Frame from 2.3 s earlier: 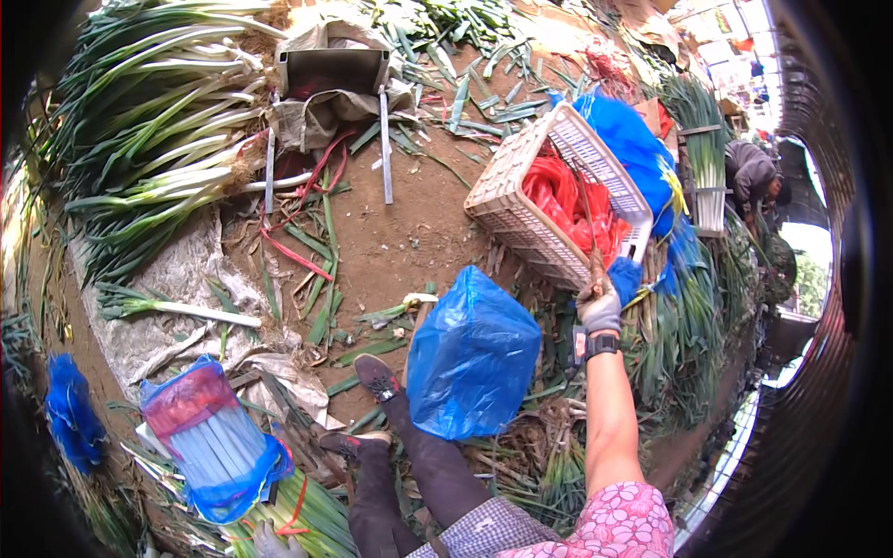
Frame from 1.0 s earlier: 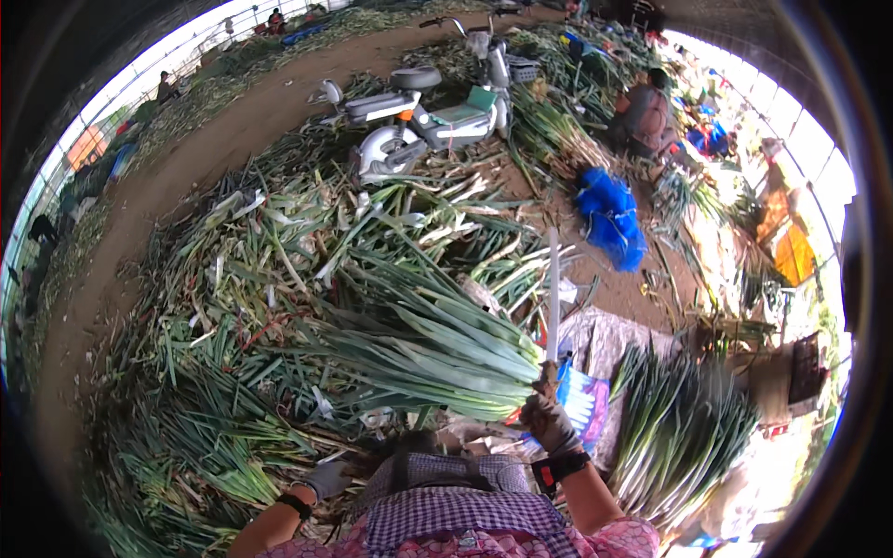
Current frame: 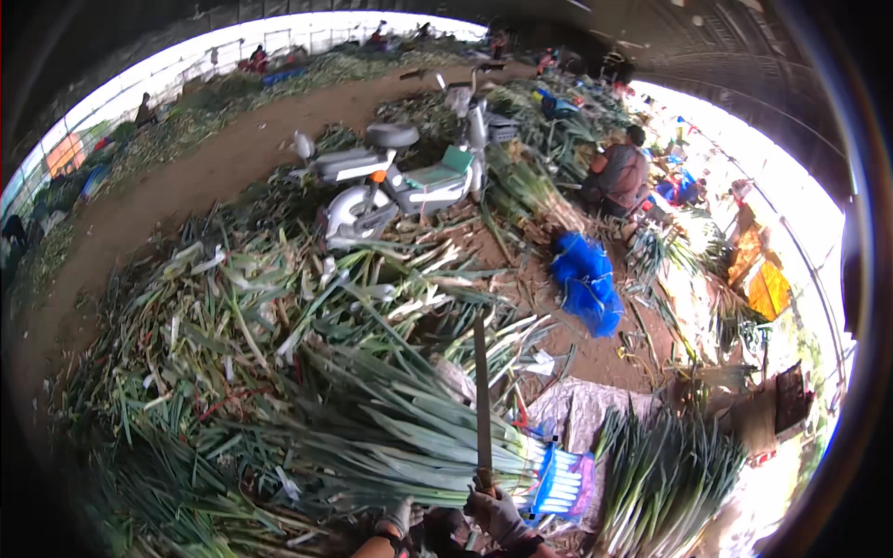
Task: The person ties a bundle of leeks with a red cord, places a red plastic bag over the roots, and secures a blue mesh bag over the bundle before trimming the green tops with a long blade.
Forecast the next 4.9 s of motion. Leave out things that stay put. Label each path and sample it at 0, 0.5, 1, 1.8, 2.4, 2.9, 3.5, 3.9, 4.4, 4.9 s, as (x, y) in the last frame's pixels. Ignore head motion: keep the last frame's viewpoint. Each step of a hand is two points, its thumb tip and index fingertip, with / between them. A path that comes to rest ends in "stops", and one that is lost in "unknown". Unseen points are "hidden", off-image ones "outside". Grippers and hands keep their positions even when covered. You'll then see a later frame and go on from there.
long knife with wooden handle: (483, 407) (478, 399) (415, 398) (487, 380) (491, 376) (489, 387) (476, 388) (465, 379) (440, 416) (444, 432)
leek bundle in blue mesh bag: (467, 453) (469, 454) (434, 451) (449, 461) (451, 453) (462, 457) (491, 469) (486, 471) (471, 474) (471, 470)
left hand: (414, 495)/(420, 501) (422, 502)/(419, 501) (430, 510)/(426, 504) (442, 528)/(436, 524) (448, 525)/(445, 526) (446, 544)/(456, 552) (430, 431)/(429, 423) (428, 426)/(426, 418) (422, 424)/(419, 421) (421, 428)/(418, 421)
right hand: (476, 494)/(478, 487) (485, 476)/(482, 471) (447, 479)/(449, 477) (472, 448)/(476, 441) (470, 450)/(475, 437) (471, 458)/(475, 447) (458, 458)/(472, 444) (454, 449)/(467, 435) (452, 482)/(469, 454) (445, 480)/(457, 458)

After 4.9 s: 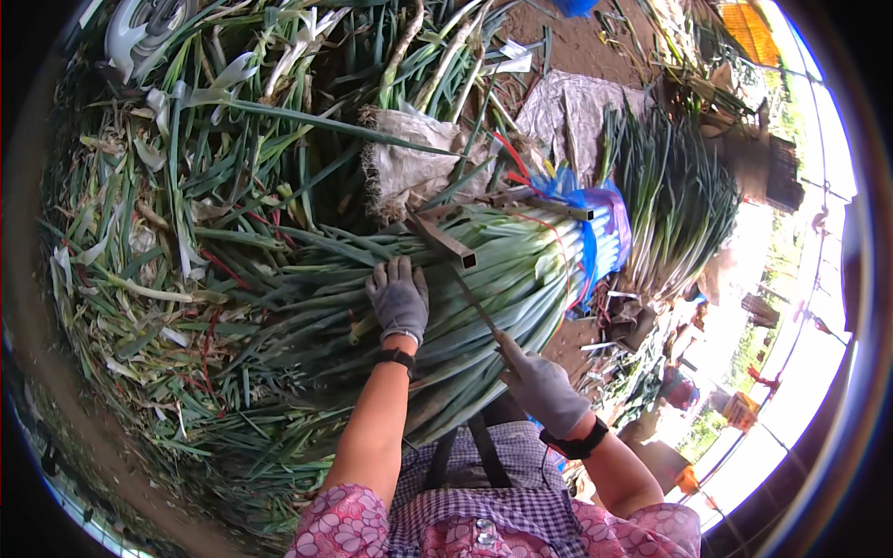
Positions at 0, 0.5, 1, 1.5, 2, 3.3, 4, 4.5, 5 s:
long knife with wooden handle: (463, 287) (459, 277) (448, 272) (455, 288) (457, 302) (452, 295) (436, 280) (441, 268) (444, 293)
leek bundle in blue mesh bag: (502, 279) (508, 273) (506, 266) (511, 267) (519, 271) (503, 268) (494, 285) (509, 272) (507, 276)
right hand: (508, 376)/(506, 331) (490, 348)/(484, 300) (497, 353)/(504, 311) (496, 367)/(493, 329) (496, 374)/(491, 341) (488, 374)/(493, 342) (463, 329)/(464, 303) (461, 306)/(456, 287) (480, 341)/(469, 317)

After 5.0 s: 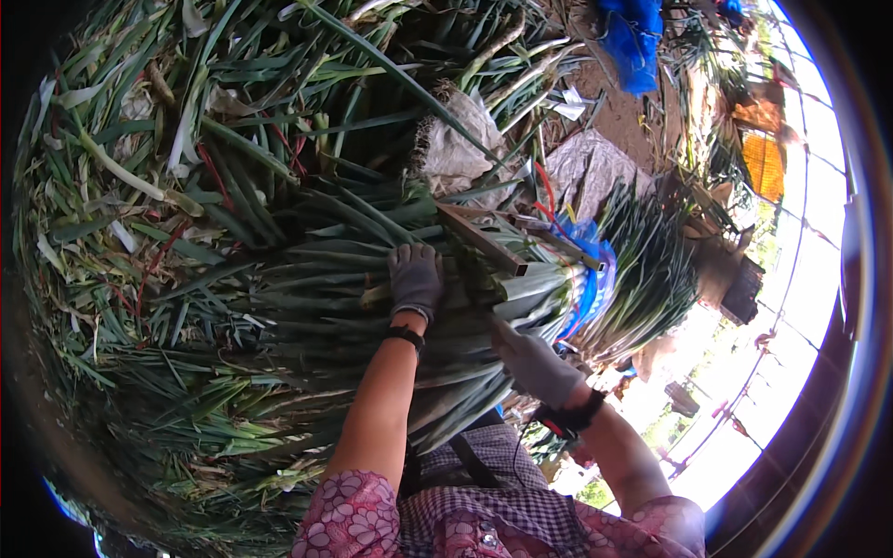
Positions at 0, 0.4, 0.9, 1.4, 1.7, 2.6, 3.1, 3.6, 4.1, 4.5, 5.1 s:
long knife with wooden handle: (477, 290) (459, 291) (481, 302) hidden hidden (441, 343) (445, 350) (450, 357) hidden hidden hidden
large bunch of cut leek tops: hidden hidden (371, 318) (362, 329) (370, 347) (346, 329) (360, 323) (356, 323) (353, 339) (347, 335) (355, 322)
left hand: (440, 255)/(431, 251) (452, 353)/(430, 308) (412, 324)/(409, 294) (419, 338)/(405, 292) (436, 407)/(424, 348) (408, 355)/(405, 328) (412, 350)/(407, 328) (405, 352)/(402, 330) (424, 386)/(413, 332) (408, 349)/(406, 330) (410, 345)/(409, 341)
right hand: (502, 347)/(493, 321) (474, 328)/(469, 307) (479, 356)/(477, 337) (469, 341)/(467, 333) (463, 336)/(461, 326) (466, 361)/(462, 354) (464, 367)/(456, 359) (467, 386)/(461, 371) (462, 388)/(460, 372) (459, 399)/(456, 386) (457, 395)/(450, 380)

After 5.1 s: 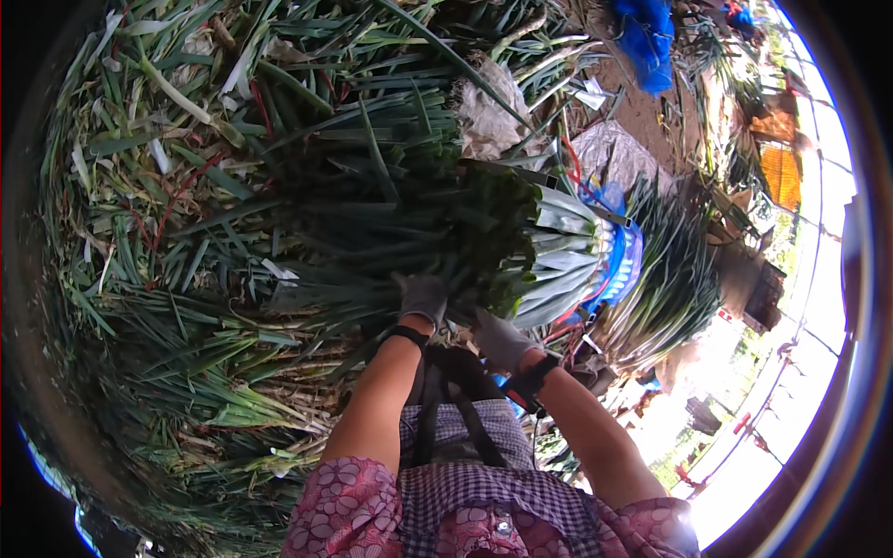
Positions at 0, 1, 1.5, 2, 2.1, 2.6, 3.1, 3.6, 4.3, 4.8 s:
long knife with wooden handle: hidden hidden hidden hidden (454, 343) (594, 373) (522, 305) (582, 265) (601, 276) (590, 289)
large bunch of cut leek tops: (380, 251) (371, 240) (373, 241) (350, 243) (359, 226) (369, 228) (369, 228) (378, 225) (362, 231) (354, 236)
left hand: (433, 293)/(433, 291) (420, 285)/(420, 286) (415, 292)/(415, 292) (404, 298)/(401, 290) (407, 273)/(400, 258) (510, 311)/(494, 298) (512, 303)/(503, 305) (406, 296)/(404, 298) (361, 301)/(359, 301) (361, 297)/(354, 296)
right hand: (482, 345)/(475, 331) (458, 337)/(456, 320) (449, 339)/(453, 322) (461, 377)/(459, 358) (477, 394)/(476, 370) (545, 441)/(550, 435) (528, 358)/(540, 336) (563, 317)/(585, 296) (578, 315)/(599, 305) (581, 315)/(589, 299)

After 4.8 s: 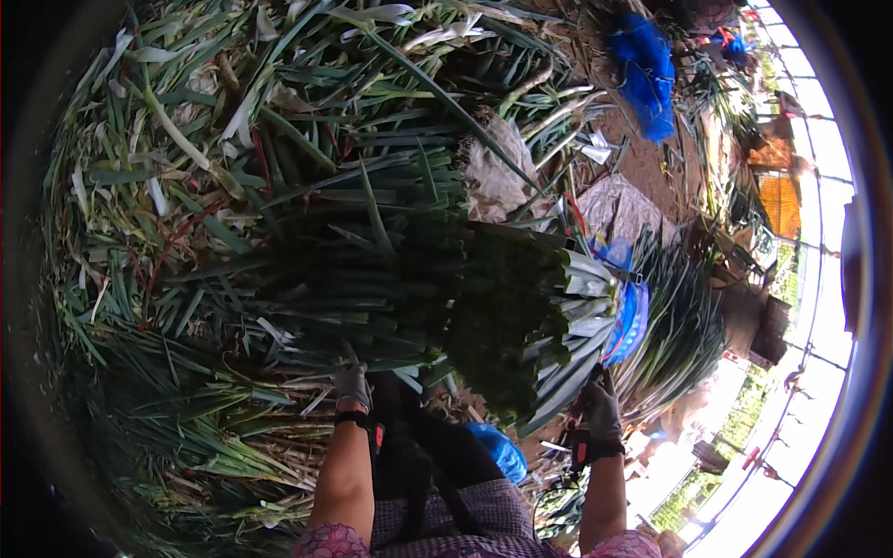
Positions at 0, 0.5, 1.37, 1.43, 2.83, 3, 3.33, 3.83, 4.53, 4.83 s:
large bunch of cut leek tops: (360, 300) (373, 303) (394, 293) (385, 297) (151, 59) stops
small bunch of cut leek tops: hidden hidden hidden hidden hidden (363, 316) (363, 316) (400, 291) (410, 316) (369, 301)
left hand: (365, 362)/(358, 361) (373, 350)/(362, 356) (378, 321)/(376, 316) (378, 325)/(379, 317) (263, 323)/(280, 326) (345, 356)/(359, 361) (303, 310)/(308, 309) (408, 243)/(404, 216) (392, 338)/(387, 318) (352, 326)/(352, 322)
right hand: (593, 383)/(601, 365) (632, 368)/(645, 345) (402, 223)/(421, 217) (393, 236)/(414, 234) (315, 307)/(313, 299) (368, 365)/(367, 363) (386, 375)/(388, 385) (404, 361)/(393, 357) (403, 343)/(385, 328) (372, 335)/(351, 325)

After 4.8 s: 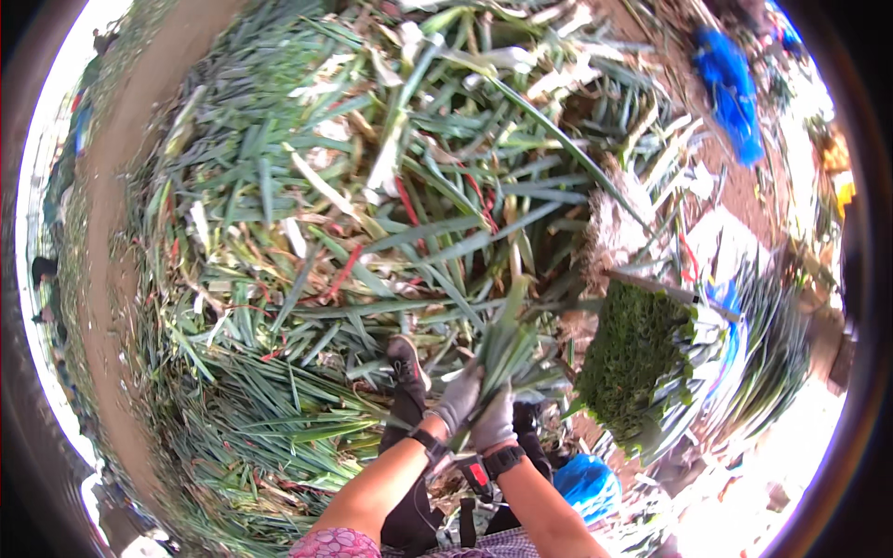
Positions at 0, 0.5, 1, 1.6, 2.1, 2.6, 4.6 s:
small bunch of cut leek tops: (502, 346) (219, 166) (219, 166) (219, 166) (219, 166) hidden hidden
handful of leek scraps with red cord: hidden (289, 284) (333, 285) (412, 297) (397, 295) (134, 127) hidden
left hand: (484, 368)/(479, 362) (203, 231)/(193, 233) (353, 302)/(341, 291) (417, 306)/(413, 311) (409, 336)/(415, 324) (153, 166)/(151, 163) (57, 197)/(62, 199)
right hand: (504, 376)/(483, 367) (316, 292)/(327, 285) (457, 356)/(460, 356) (439, 308)/(445, 301) (411, 326)/(406, 321) (216, 112)/(239, 106) (64, 172)/(86, 134)

